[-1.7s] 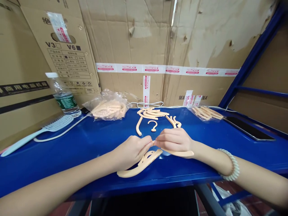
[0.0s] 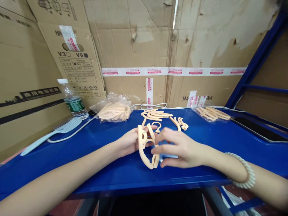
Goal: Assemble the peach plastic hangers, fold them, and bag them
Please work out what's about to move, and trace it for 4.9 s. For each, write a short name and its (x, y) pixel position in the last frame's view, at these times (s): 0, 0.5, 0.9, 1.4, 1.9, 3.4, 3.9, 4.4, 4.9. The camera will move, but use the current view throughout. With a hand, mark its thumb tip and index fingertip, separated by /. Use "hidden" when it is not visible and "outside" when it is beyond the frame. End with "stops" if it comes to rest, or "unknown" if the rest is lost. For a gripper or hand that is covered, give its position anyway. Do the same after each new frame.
peach folding hanger body: (142, 150) (146, 146) (143, 135) (141, 136) (143, 137) stops
curved peach hanger arm: (156, 148) (159, 139) (173, 129) (177, 126) (179, 124) (181, 124) stops
peach hanger hook: (149, 141) (154, 135) (154, 126) (151, 127) (152, 129) stops
left hand: (150, 130)/(156, 127) (155, 133)/(154, 138) (149, 127)/(150, 135) (144, 127)/(145, 133) (145, 128)/(147, 136) (147, 128)/(147, 137) stops
right hand: (163, 165)/(155, 152) (157, 152)/(157, 152) (165, 136)/(164, 141) (167, 136)/(165, 142) (174, 127)/(174, 130) (179, 136)/(176, 131) (175, 137)/(173, 134) (185, 128)/(181, 122) (184, 125)/(184, 121)

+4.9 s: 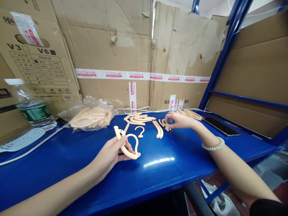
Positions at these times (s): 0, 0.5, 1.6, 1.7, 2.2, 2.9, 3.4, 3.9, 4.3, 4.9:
peach folding hanger body: (123, 148) (126, 152) (123, 139) (123, 139) (122, 150) (123, 153) (118, 155) (116, 154) (123, 152) (125, 148)
short peach hanger end piece: hidden (130, 140) (139, 147) (145, 141) (149, 154) (150, 156) (148, 146) (168, 114) (168, 124) (167, 125)
peach hanger hook: (135, 137) (136, 143) (131, 160) (130, 159) (126, 164) (125, 169) (125, 164) (130, 153) (138, 143) (138, 140)
left hand: (130, 135)/(129, 147) (134, 140)/(133, 150) (129, 136)/(128, 144) (129, 136)/(128, 143) (132, 143)/(133, 140) (133, 146)/(127, 151) (132, 139)/(130, 149) (130, 133)/(127, 140) (127, 132)/(126, 137) (126, 131)/(126, 134)
right hand: (166, 129)/(166, 125) (143, 161)/(137, 161) (145, 141)/(137, 132) (145, 137)/(138, 130) (140, 141)/(136, 147) (139, 145)/(140, 154) (141, 141)/(142, 150) (164, 116)/(162, 118) (169, 122)/(164, 126) (148, 147)/(138, 137)

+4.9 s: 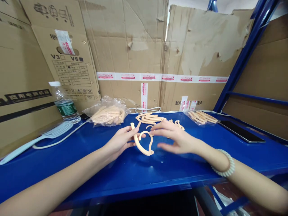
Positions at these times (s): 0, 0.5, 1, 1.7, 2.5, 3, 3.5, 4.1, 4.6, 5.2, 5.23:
peach folding hanger body: (138, 143) (142, 142) (139, 143) (132, 131) (135, 131) (135, 131) (137, 130) (137, 130) (134, 131) stops
peach hanger hook: (150, 137) (157, 141) (157, 139) (159, 136) (152, 129) stops
left hand: (139, 128)/(139, 131) (138, 128)/(133, 116) (151, 150)/(149, 151) (143, 141)/(144, 147) (141, 142)/(143, 137) (142, 141)/(144, 140) (142, 141)/(144, 138) (142, 141)/(144, 141) (140, 140)/(141, 140) stops
right hand: (159, 143)/(150, 134) (153, 157)/(150, 149) (152, 156)/(153, 151) (153, 143)/(153, 141) (153, 134)/(150, 132) (151, 137)/(147, 135) (152, 137)/(147, 133) (150, 136)/(146, 134) (170, 137)/(165, 130) (169, 142)/(166, 137) (170, 140)/(166, 134)

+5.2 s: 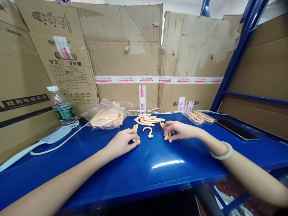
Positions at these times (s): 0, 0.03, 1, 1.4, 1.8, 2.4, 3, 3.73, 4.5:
peach folding hanger body: (152, 119) (152, 119) (152, 119) (152, 119) (152, 119) (152, 119) (151, 119) (151, 115) (157, 137)
left hand: (139, 142)/(139, 141) (139, 142)/(140, 141) (138, 142)/(140, 141) (138, 141)/(139, 141) (137, 140)/(138, 140) (129, 139)/(137, 139) (130, 132)/(136, 130) (131, 132)/(135, 131) (148, 142)/(148, 133)
right hand: (168, 143)/(165, 138) (169, 141)/(165, 135) (180, 135)/(173, 130) (177, 135)/(171, 133) (177, 133)/(172, 132) (165, 118)/(162, 115) (155, 123)/(153, 117) (159, 113)/(160, 110) (157, 127)/(153, 116)

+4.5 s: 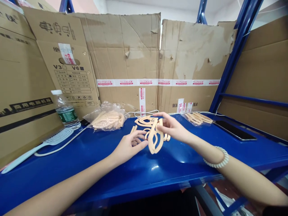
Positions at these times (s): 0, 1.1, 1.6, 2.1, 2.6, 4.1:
peach folding hanger body: (155, 137) (137, 139) (137, 155) (136, 160) (136, 164) (135, 151)
short peach hanger end piece: hidden (168, 109) (161, 129) (164, 138) (167, 155) (170, 128)
curved peach hanger arm: (161, 137) (157, 133) hidden hidden hidden (140, 151)
left hand: (148, 142)/(147, 134) (139, 133)/(137, 135) (149, 140)/(149, 142) (147, 144)/(148, 152) (147, 147)/(142, 156) (144, 139)/(147, 133)
right hand: (156, 128)/(152, 117) (161, 122)/(164, 121) (152, 142)/(155, 139) (154, 142)/(149, 145) (152, 147)/(156, 150) (163, 124)/(159, 118)

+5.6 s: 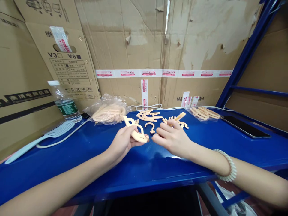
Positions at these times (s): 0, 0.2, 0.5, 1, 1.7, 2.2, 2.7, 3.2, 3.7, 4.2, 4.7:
peach folding hanger body: (135, 133) (135, 133) (136, 134) (138, 136) (139, 140) (138, 133) (138, 144) (138, 146) (134, 146) (139, 143) (140, 140)
curved peach hanger arm: (172, 124) (179, 110) (173, 126) (172, 127) (170, 123) (170, 123) (170, 123) (170, 123) (170, 123) (170, 123) hidden
short peach hanger end piece: hidden hidden hidden hidden (143, 128) (160, 133) (167, 148) (168, 148) (167, 127) (182, 118) (181, 122)
left hand: (138, 125)/(139, 130) (137, 126)/(137, 130) (139, 129)/(139, 132) (139, 130)/(140, 134) (145, 129)/(145, 132) (143, 131)/(144, 134) (143, 139)/(142, 141) (147, 140)/(141, 146) (145, 133)/(142, 141) (139, 126)/(141, 128) (139, 125)/(140, 127)
right hand: (158, 133)/(157, 138) (169, 115)/(168, 113) (164, 129)/(163, 132) (164, 136)/(164, 135) (155, 146)/(150, 146) (157, 127)/(153, 124) (151, 137)/(152, 144) (151, 141)/(159, 149) (159, 126)/(159, 134) (184, 118)/(178, 120) (158, 141)/(149, 134)

